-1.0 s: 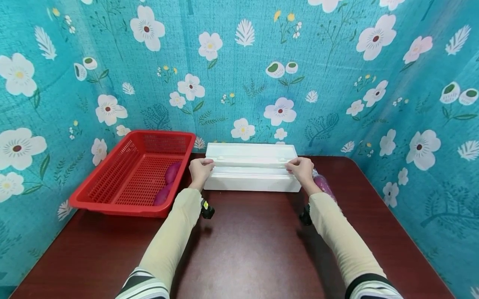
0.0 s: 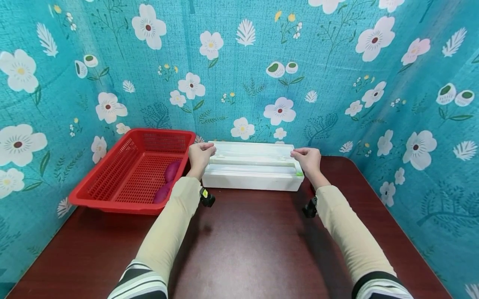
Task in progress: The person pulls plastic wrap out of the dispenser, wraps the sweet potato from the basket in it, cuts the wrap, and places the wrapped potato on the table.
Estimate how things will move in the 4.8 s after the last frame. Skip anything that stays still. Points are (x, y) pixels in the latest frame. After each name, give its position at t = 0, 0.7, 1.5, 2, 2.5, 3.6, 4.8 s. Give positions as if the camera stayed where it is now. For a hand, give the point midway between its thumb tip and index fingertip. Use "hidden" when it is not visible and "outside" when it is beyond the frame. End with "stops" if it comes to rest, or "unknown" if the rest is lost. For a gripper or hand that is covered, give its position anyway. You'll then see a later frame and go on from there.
clear plastic wrap sheet: (252, 159) (254, 155) (256, 149) (255, 145) (256, 140) (262, 146) (259, 215)
left hand: (218, 145) (218, 136) (219, 122) (217, 113) (217, 106) (218, 116) (212, 243)
right hand: (296, 151) (301, 142) (309, 128) (312, 119) (316, 112) (333, 123) (318, 237)

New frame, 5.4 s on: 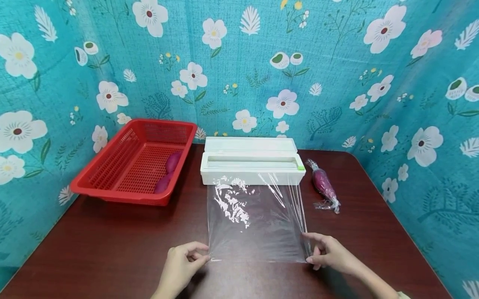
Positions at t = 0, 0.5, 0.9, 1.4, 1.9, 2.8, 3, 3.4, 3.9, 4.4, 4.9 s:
left hand: (213, 256) (216, 256) (215, 256) (210, 262) (200, 247) (176, 160) (170, 142) (162, 126) (159, 130) (169, 144) (171, 151)

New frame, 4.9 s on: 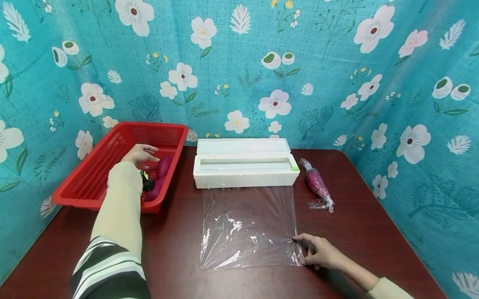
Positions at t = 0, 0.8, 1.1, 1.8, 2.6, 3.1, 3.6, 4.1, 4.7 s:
purple sweet potato: (164, 165) (164, 165) (164, 165) (165, 165) (166, 164) (158, 154) (155, 142) (176, 135) (232, 174)
left hand: (161, 155) (163, 158) (164, 160) (164, 163) (166, 162) (156, 151) (152, 139) (170, 132) (227, 171)

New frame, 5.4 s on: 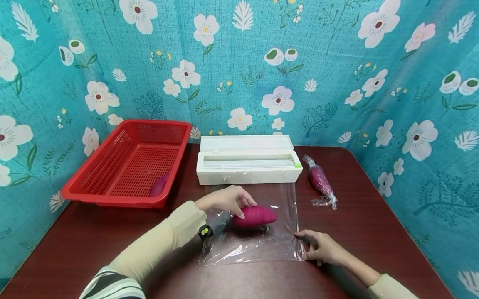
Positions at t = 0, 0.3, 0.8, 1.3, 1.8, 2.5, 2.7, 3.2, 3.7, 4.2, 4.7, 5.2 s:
clear plastic wrap sheet: (251, 218) (252, 217) (252, 218) (252, 217) (252, 216) (253, 217) (254, 216) (254, 215) (254, 211) (254, 209) stops
purple sweet potato: (254, 217) (254, 222) (254, 228) (255, 225) stops
left hand: (253, 213) (254, 219) (255, 224) (252, 213) (219, 231) (210, 259) (210, 256) (210, 255) (216, 245) (220, 242) stops
right hand: (302, 246) (302, 246) (302, 246) (302, 246) (302, 244) (306, 259) (307, 260) (309, 255) (308, 247) (308, 241) (308, 237) (311, 238)

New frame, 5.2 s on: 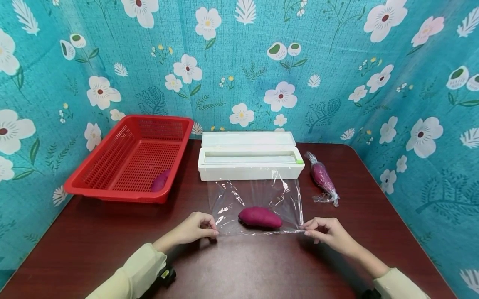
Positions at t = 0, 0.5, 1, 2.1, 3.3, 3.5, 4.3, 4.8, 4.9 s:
left hand: (220, 235) (219, 227) (221, 216) (221, 205) (235, 217) (237, 217) (242, 213) stops
right hand: (312, 235) (312, 227) (309, 220) (300, 214) (288, 216) (287, 217) (283, 216) (277, 215) (277, 214)

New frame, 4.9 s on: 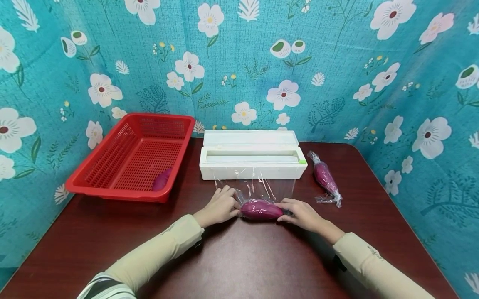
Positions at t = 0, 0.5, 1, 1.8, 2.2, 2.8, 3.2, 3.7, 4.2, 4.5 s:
clear plastic wrap sheet: (257, 197) (257, 196) (257, 194) (256, 191) (256, 187) (257, 181) (255, 179) stops
purple sweet potato: (261, 210) (263, 210) (261, 207) (259, 199) (258, 194) (257, 184) (254, 181) stops
left hand: (243, 211) (251, 208) (249, 210) (248, 195) (248, 194) (245, 185) (242, 183) (241, 182) (249, 180) (247, 181)
right hand: (279, 214) (281, 211) (278, 208) (277, 201) (279, 196) (275, 189) (273, 186) stops

